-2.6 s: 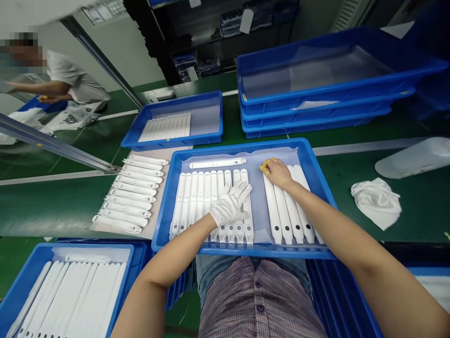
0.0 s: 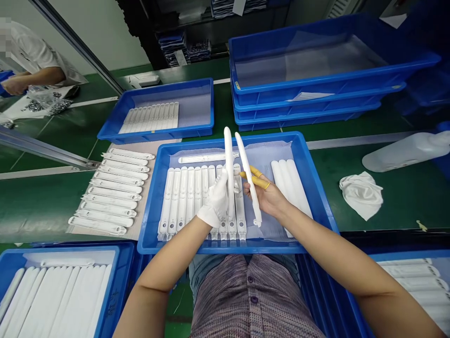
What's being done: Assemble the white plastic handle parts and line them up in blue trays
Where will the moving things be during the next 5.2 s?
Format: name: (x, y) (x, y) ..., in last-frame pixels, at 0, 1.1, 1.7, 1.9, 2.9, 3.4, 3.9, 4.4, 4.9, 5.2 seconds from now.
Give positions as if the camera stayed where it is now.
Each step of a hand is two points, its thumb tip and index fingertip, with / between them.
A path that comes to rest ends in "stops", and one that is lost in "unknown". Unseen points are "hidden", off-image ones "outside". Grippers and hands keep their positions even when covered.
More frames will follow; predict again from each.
white plastic handle part: hidden (234, 180) (234, 183) (242, 191) (248, 204) stops
white plastic handle part: (248, 178) (249, 177) (251, 171) (259, 183) (258, 203) stops
white plastic handle part: (282, 197) (282, 197) (282, 197) (282, 197) (282, 197) (282, 197) (256, 177) (227, 164) (224, 188) (229, 165)
white plastic handle part: (291, 195) (291, 195) (291, 195) (291, 195) (291, 195) (291, 195) (267, 171) (240, 156) (233, 177) (245, 160)
right hand: (247, 177)/(243, 167) (248, 182)/(246, 163) (253, 185)/(248, 164) (260, 189)/(253, 168) (269, 156)/(272, 158) (276, 147)/(271, 158) (278, 203)/(258, 187) (249, 220)/(242, 211) (247, 224)/(236, 212) (245, 209)/(241, 201)

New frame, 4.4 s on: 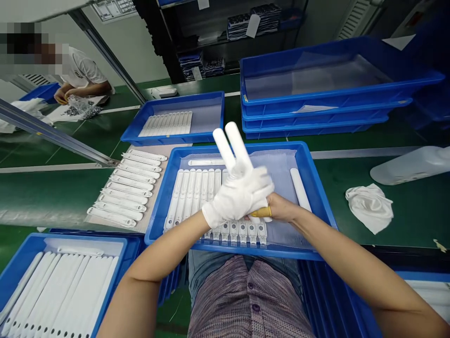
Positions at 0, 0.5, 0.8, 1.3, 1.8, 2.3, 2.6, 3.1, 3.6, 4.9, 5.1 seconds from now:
white plastic handle part: (232, 166) (228, 188) (234, 168) (234, 171) (242, 183) (240, 185) (241, 183) (236, 181) (214, 159) (213, 167) (211, 166)
white plastic handle part: (245, 161) (237, 179) (249, 165) (254, 172) (258, 183) (259, 180) (255, 179) (256, 176) (249, 187) (247, 188) (245, 188)
right hand: (250, 218)/(244, 211) (248, 223)/(239, 212) (247, 209)/(244, 203) (255, 186)/(255, 165) (259, 184)/(255, 173) (259, 181)/(260, 171) (255, 187)/(255, 172) (254, 193)/(251, 181) (255, 198)/(244, 190) (257, 202)/(243, 194) (256, 204)/(243, 195)

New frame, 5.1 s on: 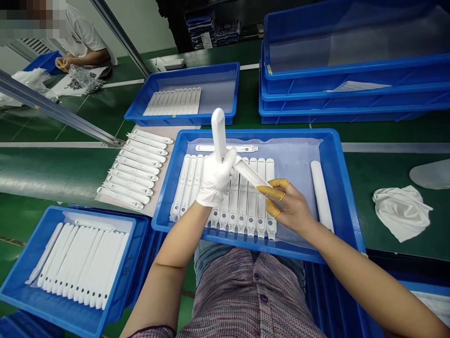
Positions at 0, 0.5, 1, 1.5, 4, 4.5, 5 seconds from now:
white plastic handle part: (221, 155) (218, 153) (223, 153) (222, 156) (250, 210) (247, 207) (244, 203)
white plastic handle part: (257, 181) (258, 181) (261, 176) (261, 177) (286, 203) stops
translucent squeeze bottle: (434, 175) (434, 175) (434, 175) (434, 175) hidden outside outside
left hand: (237, 146)/(235, 163) (238, 147)/(232, 165) (244, 161)/(237, 169) (242, 160)/(238, 164) (254, 193)/(262, 193) (252, 190)/(258, 189) (249, 188)/(255, 184)

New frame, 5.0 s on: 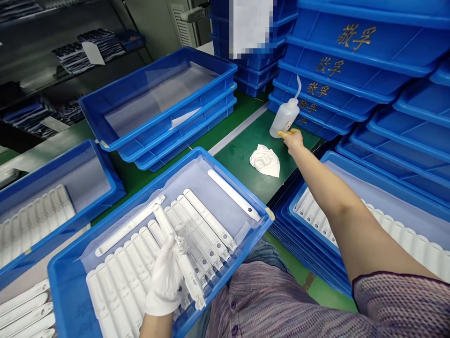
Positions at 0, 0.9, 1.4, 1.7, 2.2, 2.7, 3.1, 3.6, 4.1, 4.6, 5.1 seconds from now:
white plastic handle part: (180, 256) (159, 264) (153, 269) (158, 265) (165, 260) (168, 259) (156, 263) (199, 217) (213, 212) stops
white plastic handle part: (234, 195) (234, 195) (234, 195) (234, 195) (234, 195) (234, 195) (234, 195) (234, 195) (225, 195) (163, 217) (148, 238)
translucent squeeze bottle: (295, 144) (275, 126) stops
white wiping cloth: (265, 161) (227, 166) (172, 211) (181, 209) (180, 208) (181, 207) (202, 178) (259, 162) stops
left hand: (175, 237)/(177, 231) (173, 243)/(183, 234) (174, 250)/(181, 248) (178, 254)/(186, 250) (182, 249)/(186, 254) (185, 252)/(191, 246) (154, 240)/(175, 248) (208, 206)/(194, 195) (215, 211)/(208, 201) (152, 218)/(157, 195) (143, 230)/(138, 204)

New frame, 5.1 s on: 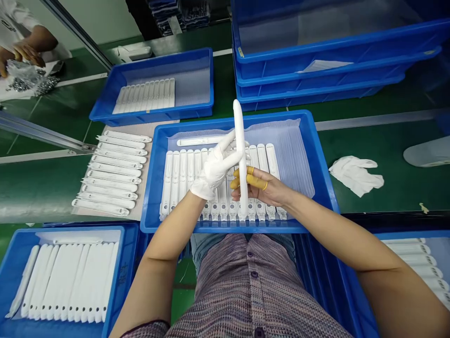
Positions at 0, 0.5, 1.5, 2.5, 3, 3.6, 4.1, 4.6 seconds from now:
white plastic handle part: (241, 158) (239, 153) (235, 152) (294, 177) (290, 180) (285, 176) stops
white plastic handle part: (205, 140) (205, 140) (205, 140) (210, 139) (214, 136) (232, 132) (230, 145) (224, 151)
left hand: (243, 149)/(242, 126) (236, 142)/(241, 129) (234, 140)/(246, 131) (204, 143)/(208, 143) (204, 139)/(208, 139) (226, 137)/(227, 139) (227, 139)/(228, 143) (205, 129)/(216, 116)
right hand: (241, 176)/(235, 175) (244, 188)/(233, 163) (240, 194)/(234, 171) (297, 187)/(294, 176) (285, 177)/(282, 177) (239, 182)/(239, 168) (243, 188)/(228, 167) (243, 189)/(233, 173)

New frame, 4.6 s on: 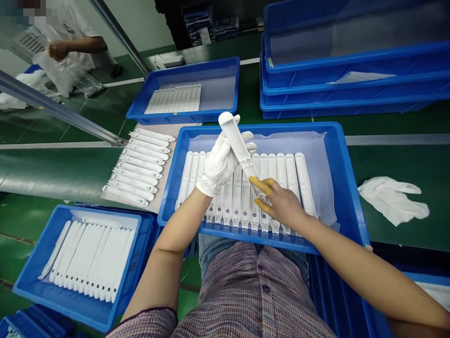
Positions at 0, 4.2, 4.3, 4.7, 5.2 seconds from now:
white plastic handle part: (243, 158) outside outside hidden hidden
blue lined plastic tray: (262, 186) (391, 307) (384, 312) (248, 230) hidden
left hand: (231, 136)/(242, 124) (300, 200)/(303, 187) (295, 205)/(299, 190) (200, 229)/(202, 233) outside/(122, 330)

